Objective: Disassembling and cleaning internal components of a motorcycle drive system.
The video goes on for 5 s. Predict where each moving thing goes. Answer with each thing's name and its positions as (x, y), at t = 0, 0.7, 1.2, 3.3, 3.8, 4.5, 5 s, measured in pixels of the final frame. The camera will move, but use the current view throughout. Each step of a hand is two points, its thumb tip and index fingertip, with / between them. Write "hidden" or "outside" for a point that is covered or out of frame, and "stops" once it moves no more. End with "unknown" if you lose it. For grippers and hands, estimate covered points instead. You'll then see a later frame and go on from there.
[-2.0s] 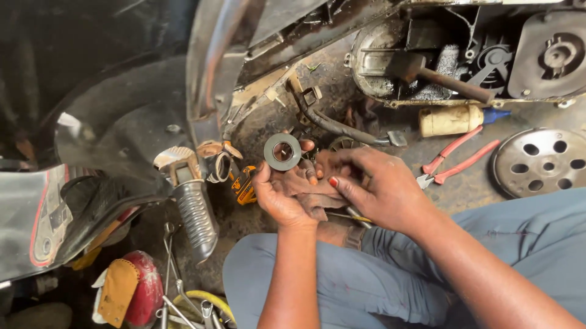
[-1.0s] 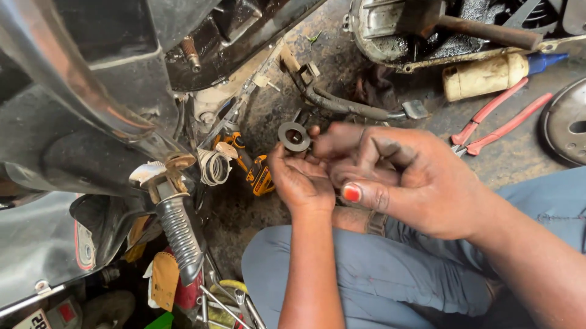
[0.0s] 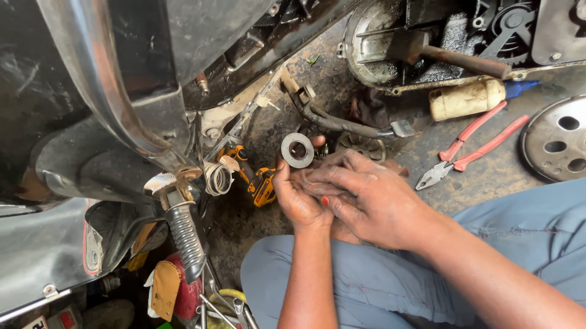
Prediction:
flanged metal bushing: (298, 150) (294, 161) (287, 207) hidden hidden (312, 181) (343, 173)
reddish-brown cloth rag: (322, 181) (330, 183) (365, 205) hidden hidden (362, 244) hidden
left hand: (279, 161)/(300, 142) (274, 171)/(292, 145) (257, 227)/(276, 175) unknown
right hand: (333, 205)/(316, 179) (342, 201)/(331, 171) (347, 202)/(353, 187) unknown

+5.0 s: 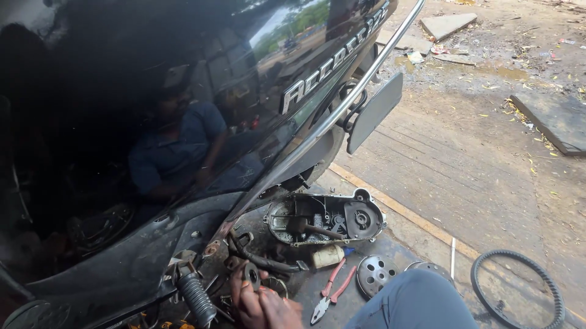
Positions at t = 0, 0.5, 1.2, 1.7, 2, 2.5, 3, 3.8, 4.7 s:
flanged metal bushing: (251, 277) (255, 276) (261, 275) (269, 260) (274, 265) (266, 271) (266, 271) (230, 272) (235, 267)
reddish-brown cloth rag: hidden hidden (285, 324) (299, 307) (315, 317) (292, 304) (295, 297) (279, 302) outside
left hand: (260, 308)/(250, 290) (273, 309)/(244, 282) (244, 281)/(260, 259) (255, 266)/(262, 254) (262, 267)/(271, 250) (254, 276)/(264, 257) (251, 278)/(261, 258) (214, 279)/(230, 267) (227, 267)/(233, 258)
right hand: outside/(244, 308) (248, 314)/(240, 276) (333, 288)/(313, 277) (330, 280)/(327, 279) (339, 252)/(332, 256) (301, 290)/(291, 267) (298, 278)/(291, 270) (298, 280)/(300, 280) (290, 268)/(303, 270)

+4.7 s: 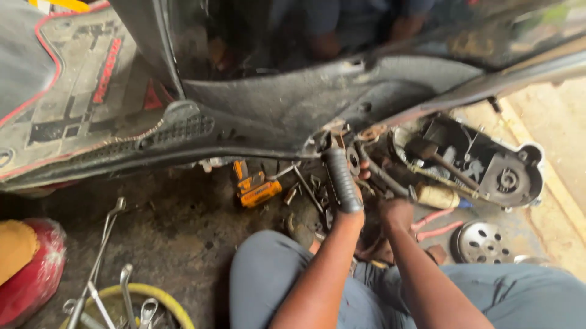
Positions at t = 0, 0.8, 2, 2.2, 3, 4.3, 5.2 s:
flanged metal bushing: (353, 161) (362, 161) (361, 161) (363, 162) (368, 165) stops
small dark greasy rag: hidden (400, 216) (420, 221) (416, 222) (439, 217) (448, 134) (434, 141)
left hand: (346, 156)/(354, 151) (352, 162)/(359, 154) (354, 157)/(359, 152) (353, 156)/(361, 150) (359, 162)/(367, 155) (358, 163)/(361, 153) (360, 160)/(367, 151)
right hand: (380, 194)/(389, 204) (396, 227)/(403, 209) (436, 208)/(443, 211) (444, 212)/(446, 209) (445, 213)/(439, 215) (456, 109)/(464, 104) (460, 104)/(462, 95)

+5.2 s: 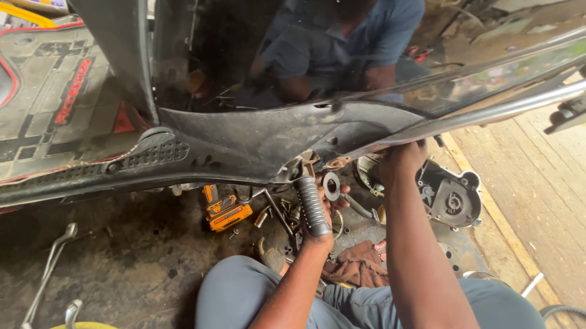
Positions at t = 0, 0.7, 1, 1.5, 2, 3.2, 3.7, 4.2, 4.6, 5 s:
flanged metal bushing: (331, 186) (331, 189) (335, 192) (334, 189) (333, 189) hidden hidden (314, 190) (333, 190) (339, 191)
left hand: (320, 184)/(328, 175) (324, 184)/(331, 177) (327, 186)/(333, 178) (322, 182)/(331, 174) (321, 185)/(330, 173) (311, 182)/(315, 173) unknown
right hand: (411, 131)/(412, 123) (409, 138)/(404, 138) (393, 150)/(408, 136) (392, 144)/(403, 141) (398, 162)/(407, 135) (389, 171)/(404, 158) (390, 176)/(418, 132) (394, 163)/(397, 155) (388, 161)/(392, 153) (431, 147)/(441, 149)

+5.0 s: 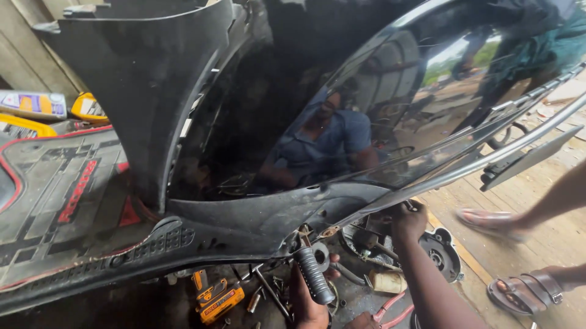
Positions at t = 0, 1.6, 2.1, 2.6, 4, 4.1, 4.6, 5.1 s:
flanged metal bushing: (320, 257) hidden hidden (318, 268) (310, 264) (313, 259) (312, 255) (315, 252)
small dark greasy rag: hidden hidden hidden hidden (378, 249) (387, 270) outside (352, 315)
right hand: (393, 203)/(402, 204) outside outside (370, 222)/(377, 212) (388, 254)/(384, 244) (397, 269)/(392, 261) (366, 316)/(374, 306) (367, 297)/(367, 312)

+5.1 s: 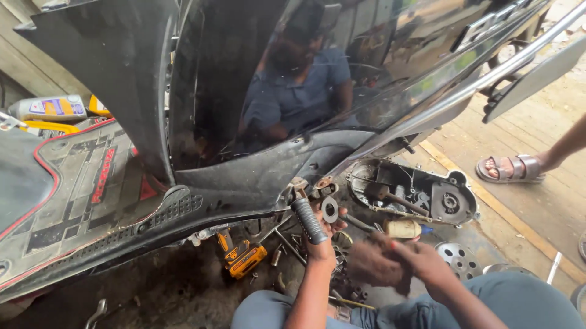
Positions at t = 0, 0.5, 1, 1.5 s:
flanged metal bushing: (330, 210) (363, 241) (356, 240) (335, 217)
small dark greasy rag: (377, 265) (377, 272) (370, 269) (349, 247)
left hand: (317, 210)/(328, 202) (355, 235)/(368, 230) (349, 234)/(359, 230) (326, 216)/(334, 211)
right hand: (391, 247)/(393, 262) (396, 248)/(385, 251) (368, 268)/(364, 259) (416, 255)/(405, 243)

